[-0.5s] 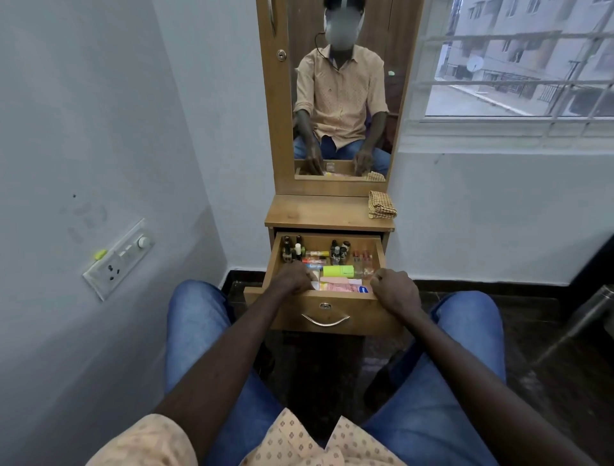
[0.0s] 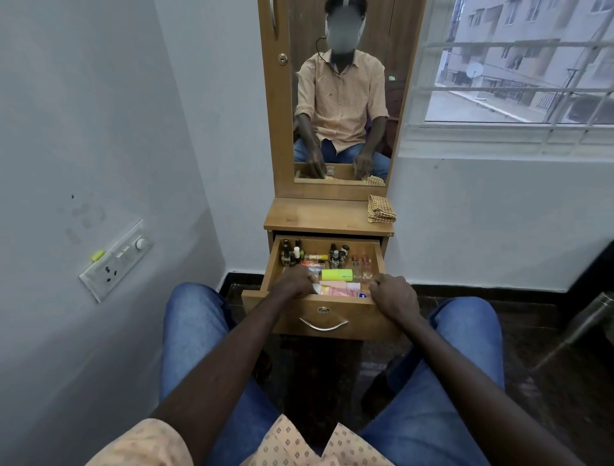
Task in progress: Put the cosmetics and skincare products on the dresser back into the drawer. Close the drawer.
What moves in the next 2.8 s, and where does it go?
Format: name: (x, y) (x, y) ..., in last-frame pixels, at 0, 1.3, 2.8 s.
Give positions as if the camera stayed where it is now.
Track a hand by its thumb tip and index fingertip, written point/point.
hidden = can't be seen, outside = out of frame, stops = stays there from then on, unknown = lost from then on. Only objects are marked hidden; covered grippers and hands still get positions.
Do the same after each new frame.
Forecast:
wooden drawer with metal handle: (323, 304) (326, 289) (327, 250)
left hand: (312, 293)/(315, 285) (294, 311)/(303, 282) (294, 277)/(304, 241)
right hand: (373, 280)/(374, 292) (364, 304)/(358, 280) (365, 280)/(360, 256)

